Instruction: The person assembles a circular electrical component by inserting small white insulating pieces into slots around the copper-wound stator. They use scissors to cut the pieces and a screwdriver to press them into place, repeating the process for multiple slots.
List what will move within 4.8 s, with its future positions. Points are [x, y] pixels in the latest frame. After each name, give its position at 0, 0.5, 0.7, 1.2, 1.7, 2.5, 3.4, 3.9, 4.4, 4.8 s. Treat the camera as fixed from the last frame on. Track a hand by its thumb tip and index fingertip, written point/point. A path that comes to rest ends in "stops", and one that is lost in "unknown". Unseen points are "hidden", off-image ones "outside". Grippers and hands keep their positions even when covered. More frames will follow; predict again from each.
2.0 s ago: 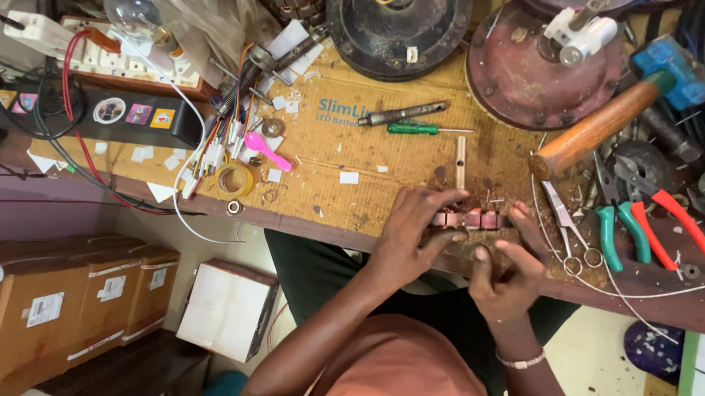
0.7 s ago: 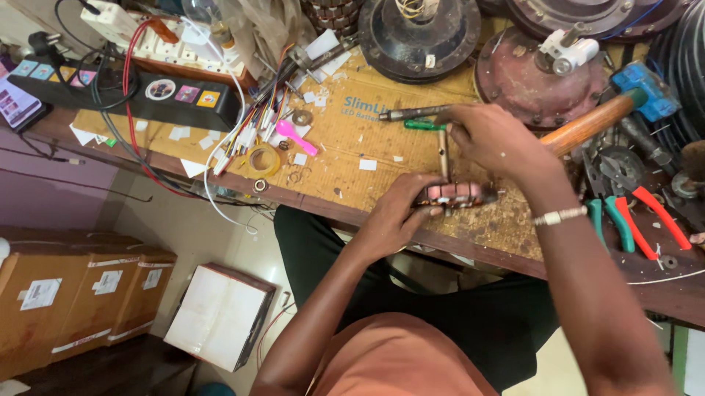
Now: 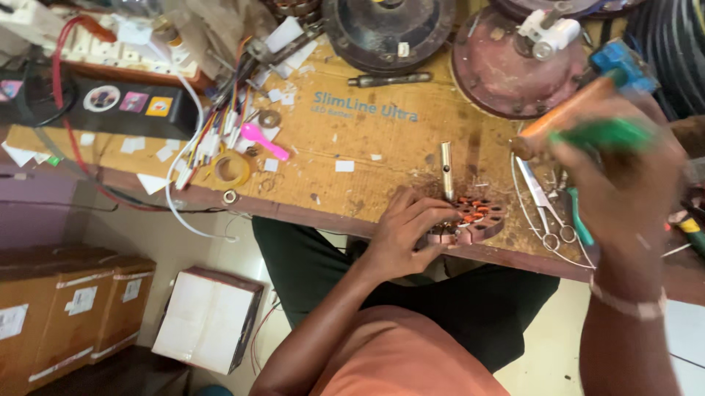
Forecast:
copper-wound stator with shaft: [467, 221] [488, 233] [490, 226] [480, 219] [477, 213] [454, 196] [463, 199] [459, 200] [467, 205] [465, 207]
green-handled screwdriver: [589, 136] [560, 239] [583, 255] [552, 252] [538, 257] [576, 228] [537, 226] [556, 213] [553, 218] [536, 210]
left hand: [440, 246]/[451, 215] [471, 247]/[491, 227] [464, 241]/[493, 217] [462, 234]/[487, 200] [462, 226]/[481, 196] [449, 212]/[452, 180] [456, 217]/[466, 183] [451, 218]/[435, 170] [451, 221]/[477, 184] [466, 229]/[483, 187]
right hand: [551, 134]/[565, 120] [552, 242]/[546, 228] [573, 250]/[571, 239] [519, 241]/[541, 228] [509, 243]/[517, 230] [551, 222]/[562, 209] [512, 218]/[519, 206] [534, 207]/[541, 194] [535, 213]/[538, 204] [513, 211]/[517, 195]

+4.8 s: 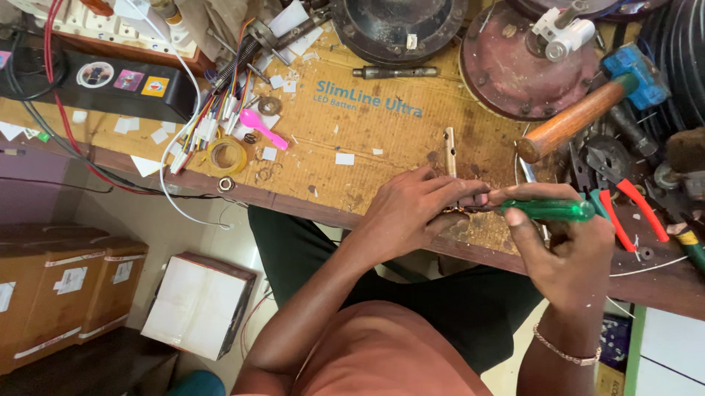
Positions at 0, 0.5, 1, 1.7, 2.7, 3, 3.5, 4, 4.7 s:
copper-wound stator with shaft: [460, 202] [464, 195] [465, 196] [459, 197] [449, 193] [454, 198] [453, 198] [450, 171] [450, 170]
green-handled screwdriver: [534, 209] [535, 233] [554, 217] [546, 233] [473, 160] stops
left hand: [460, 225]/[481, 183] [453, 211]/[466, 182] [454, 209]/[466, 180] [442, 211]/[456, 180] [437, 203]/[457, 172] [433, 209]/[464, 180] [438, 210]/[466, 178] [453, 177]/[460, 131] [289, 191]/[277, 169]
right hand: [510, 209]/[515, 193] [504, 218]/[514, 214] [533, 208]/[545, 194] [517, 220]/[534, 210] [472, 213]/[465, 198] [476, 208]/[470, 208] [470, 214]/[470, 205] [569, 240]/[573, 236] [548, 252]/[569, 230]

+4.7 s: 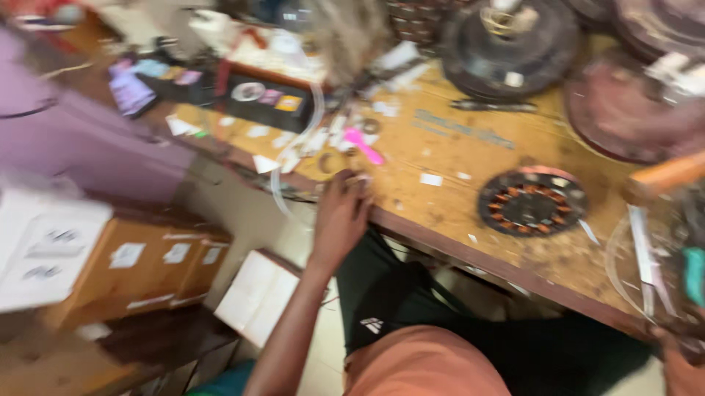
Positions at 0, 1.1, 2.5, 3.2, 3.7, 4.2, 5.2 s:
steel scissors: [647, 266] outside [594, 333] [602, 325] [584, 322] [559, 328] [554, 327]
small white insulating paper piece: hidden [471, 266] [589, 292] [583, 265] [580, 285] [573, 287] [565, 290]
left hand: [370, 200]/[363, 179] [460, 263]/[468, 256] [590, 284]/[582, 282] [575, 261]/[575, 258] [578, 278]/[583, 274] [576, 279]/[572, 275] [569, 283]/[562, 282]
right hand: [638, 313]/[668, 293] outside/[635, 380] [533, 387]/[522, 343] [527, 367]/[527, 333] [519, 374]/[518, 328] [511, 386]/[505, 342] [510, 388]/[502, 339]

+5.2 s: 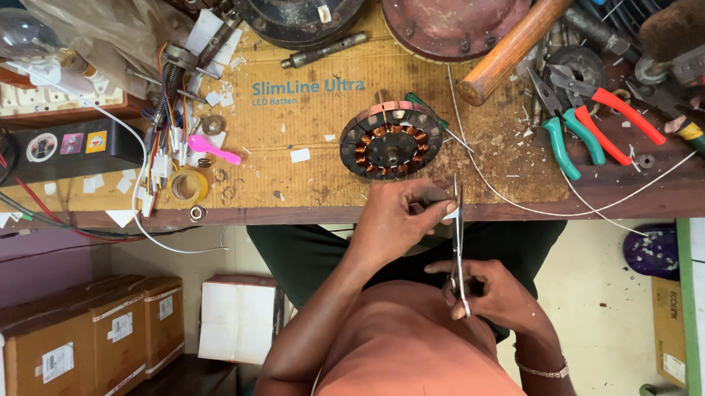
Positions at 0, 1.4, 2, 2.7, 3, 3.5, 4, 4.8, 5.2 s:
steel scissors: [458, 249] [521, 150] stops
small white insulating paper piece: [451, 212] [416, 211] [421, 209] [401, 219] [406, 220] [412, 220] [430, 211] [422, 225] [409, 224]
left hand: [451, 206]/[447, 205] [409, 213]/[412, 201] [412, 208]/[417, 203] [396, 223]/[400, 220] [399, 229]/[393, 219] [411, 220]/[406, 206] [414, 224]/[413, 205] [414, 235]/[412, 224] [399, 230]/[398, 221]
right hand: [448, 317]/[432, 272] [533, 160]/[541, 133] [432, 215]/[432, 203] [414, 228]/[415, 214] [414, 223]/[416, 206] [428, 217]/[425, 209] [434, 206]/[442, 192] [430, 232]/[435, 223] [424, 230]/[423, 215]

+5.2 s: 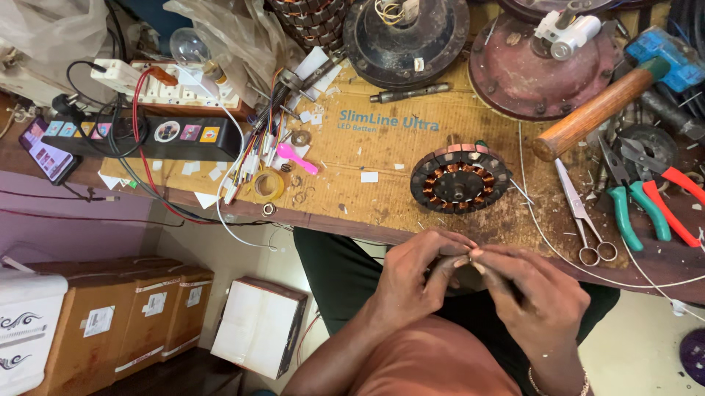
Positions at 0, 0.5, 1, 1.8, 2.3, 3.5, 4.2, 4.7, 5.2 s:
copper-wound stator with shaft: [459, 179] [459, 179] [459, 179] [468, 178] [474, 190] [480, 197] [476, 196] [475, 197] [488, 195]
small white insulating paper piece: [470, 254] [469, 238] [475, 259] [525, 238] [479, 217] [489, 206] [482, 205] [479, 203] [491, 201]
left hand: [459, 258]/[462, 249] [458, 242]/[460, 229] [466, 272]/[470, 246] [466, 185]/[458, 138] [461, 206]/[462, 171] [461, 209]/[483, 182] [467, 208]/[481, 165] [461, 210]/[471, 182] [476, 213]/[477, 186]
right hand: [482, 263]/[485, 248] [478, 242]/[483, 231] [483, 255]/[485, 253] [524, 236]/[535, 228] [491, 218]/[495, 215] [507, 211]/[504, 199] [494, 211]/[494, 200] [494, 208]/[495, 195] [505, 213]/[501, 200]

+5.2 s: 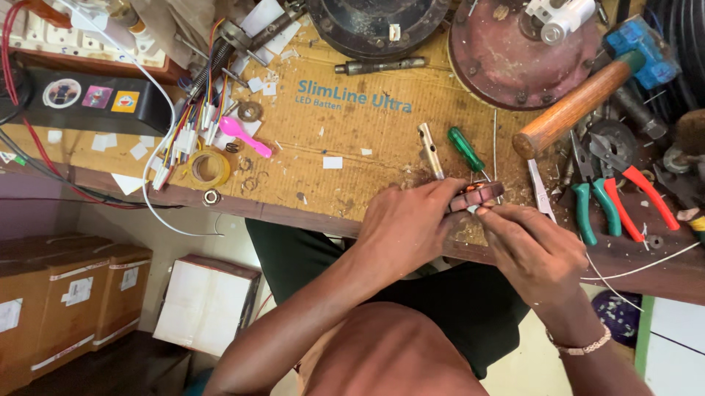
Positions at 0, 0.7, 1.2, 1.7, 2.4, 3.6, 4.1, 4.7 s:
copper-wound stator with shaft: [468, 199] [470, 197] [462, 190] [456, 180] [458, 178] [465, 177] [457, 184] [453, 216]
small white insulating paper piece: [474, 209] [480, 203] [462, 199] [456, 191] [457, 188] [468, 185] [461, 194] [460, 225]
left hand: [455, 221]/[458, 189] [464, 213]/[452, 195] [453, 208]/[445, 191] [446, 196]/[449, 171] [450, 193]/[442, 178] [457, 198]/[449, 179] [445, 205]/[450, 180] [452, 240]/[442, 197]
right hand: [487, 222]/[486, 210] [481, 214]/[480, 205] [484, 218]/[469, 198] [475, 210]/[460, 189] [483, 209]/[464, 188] [484, 206]/[471, 187] [472, 216]/[464, 196] [463, 235]/[476, 187]

